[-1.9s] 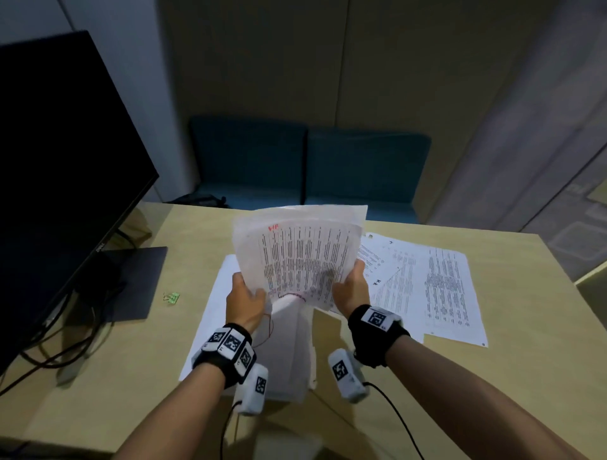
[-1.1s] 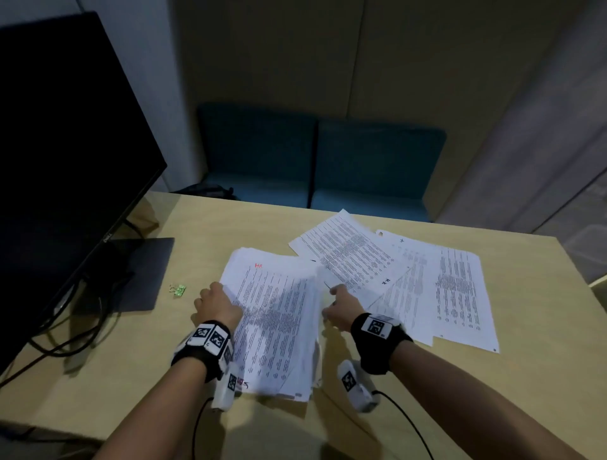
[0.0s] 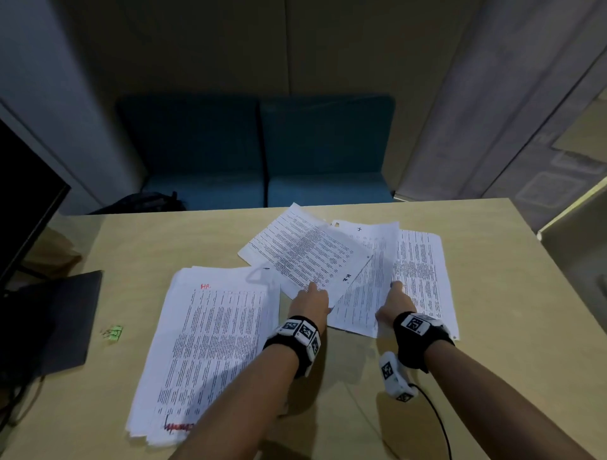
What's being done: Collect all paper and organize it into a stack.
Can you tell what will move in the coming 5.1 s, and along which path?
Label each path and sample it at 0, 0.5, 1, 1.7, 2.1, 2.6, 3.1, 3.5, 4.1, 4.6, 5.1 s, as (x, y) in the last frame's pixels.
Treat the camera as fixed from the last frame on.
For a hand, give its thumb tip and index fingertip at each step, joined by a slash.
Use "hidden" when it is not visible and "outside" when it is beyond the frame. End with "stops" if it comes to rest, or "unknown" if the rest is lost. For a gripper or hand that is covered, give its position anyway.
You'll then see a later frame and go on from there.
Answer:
stack of printed papers: (209, 346) (209, 346) (209, 346) (209, 346) (209, 346) (209, 346) (217, 352) (234, 354) (247, 282) stops
printed sheet marked H.R.: (305, 252) (354, 310) (384, 291) (370, 294) (334, 352) outside hidden hidden hidden hidden hidden
faintly printed sheet: (367, 282) (380, 240) (393, 226) hidden hidden hidden hidden hidden hidden hidden hidden
densely printed sheet: (422, 277) (422, 277) (437, 265) hidden hidden hidden hidden hidden hidden hidden hidden
left hand: (327, 305)/(318, 298) (320, 340)/(325, 350) (311, 327)/(316, 300) (311, 333)/(312, 302) (309, 293)/(299, 283) (215, 314)/(222, 305) (169, 351)/(150, 343) (191, 344)/(175, 335) (205, 289)/(201, 272) (221, 281)/(191, 261) (187, 280)/(175, 252)
right hand: (384, 311)/(392, 292) (399, 290)/(408, 293) (416, 299)/(433, 298) (412, 311)/(413, 308) (394, 305)/(389, 295) (308, 326)/(320, 296) (276, 333)/(301, 310) (275, 334)/(288, 326) (301, 280)/(297, 265) (307, 263)/(315, 232) (315, 256)/(299, 238)

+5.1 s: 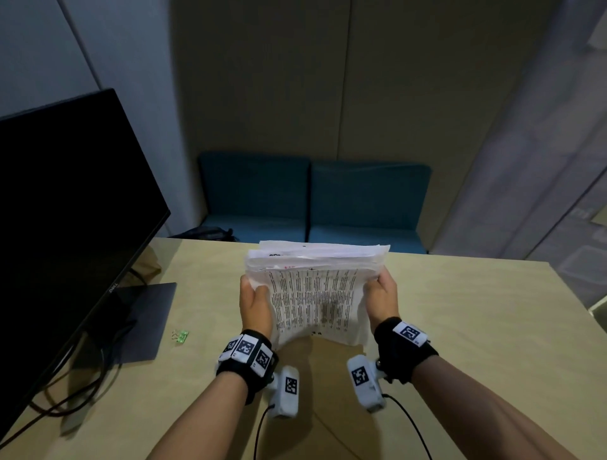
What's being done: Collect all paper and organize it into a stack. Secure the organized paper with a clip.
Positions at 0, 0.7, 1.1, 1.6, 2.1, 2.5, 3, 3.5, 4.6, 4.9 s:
stack of printed papers: (318, 294) (317, 286) (318, 284) (320, 288) (312, 335) (308, 356) (261, 383) (183, 416) (156, 410) (186, 392)
green binder clip: (181, 337) (181, 337) (181, 337) (181, 337) (181, 337) (181, 337) (181, 337) (181, 337) (217, 311) (228, 304)
left hand: (264, 288)/(256, 266) (279, 299)/(268, 290) (277, 304)/(272, 299) (280, 327)/(267, 318) (310, 304)/(320, 276) (308, 317)/(293, 301) (263, 350)/(264, 333) (196, 355)/(189, 355) (161, 378)/(155, 371) (192, 346)/(186, 339)
right hand: (368, 284)/(355, 267) (359, 305)/(361, 286) (356, 296)/(356, 292) (352, 324)/(349, 317) (337, 299)/(327, 296) (339, 275)/(339, 264) (307, 301)/(305, 303) (233, 333)/(237, 329) (186, 323)/(186, 321) (224, 299)/(231, 298)

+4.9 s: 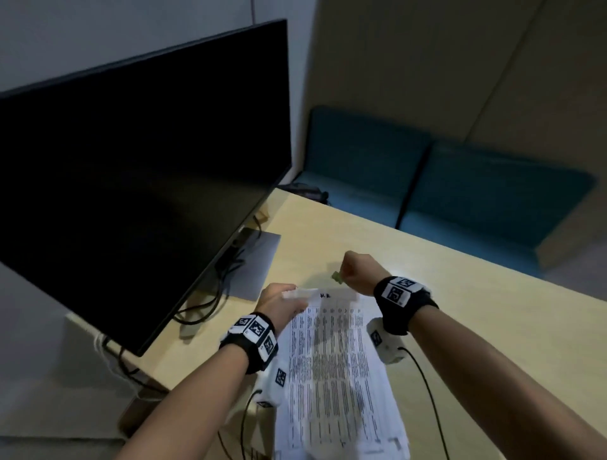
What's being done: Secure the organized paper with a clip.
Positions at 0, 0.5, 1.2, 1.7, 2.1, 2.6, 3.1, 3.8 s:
stack of printed papers: (334, 375) (385, 377) (409, 390) (415, 388) (409, 331) (374, 272) (344, 277) (338, 264)
green binder clip: (337, 277) (429, 291) (464, 309) (448, 305) (412, 250) (387, 199) (349, 230) (349, 220)
left hand: (301, 308)/(298, 301) (390, 300)/(375, 277) (430, 312)/(415, 297) (428, 309)/(425, 298) (395, 265)/(388, 247) (355, 264)/(329, 261) (321, 275)/(300, 258) (307, 268)/(297, 250)
right hand: (337, 272)/(345, 273) (443, 292)/(432, 282) (494, 305)/(485, 305) (463, 319)/(457, 293) (450, 312)/(443, 290) (409, 276)/(407, 268) (379, 289)/(392, 274) (354, 291)/(364, 281)

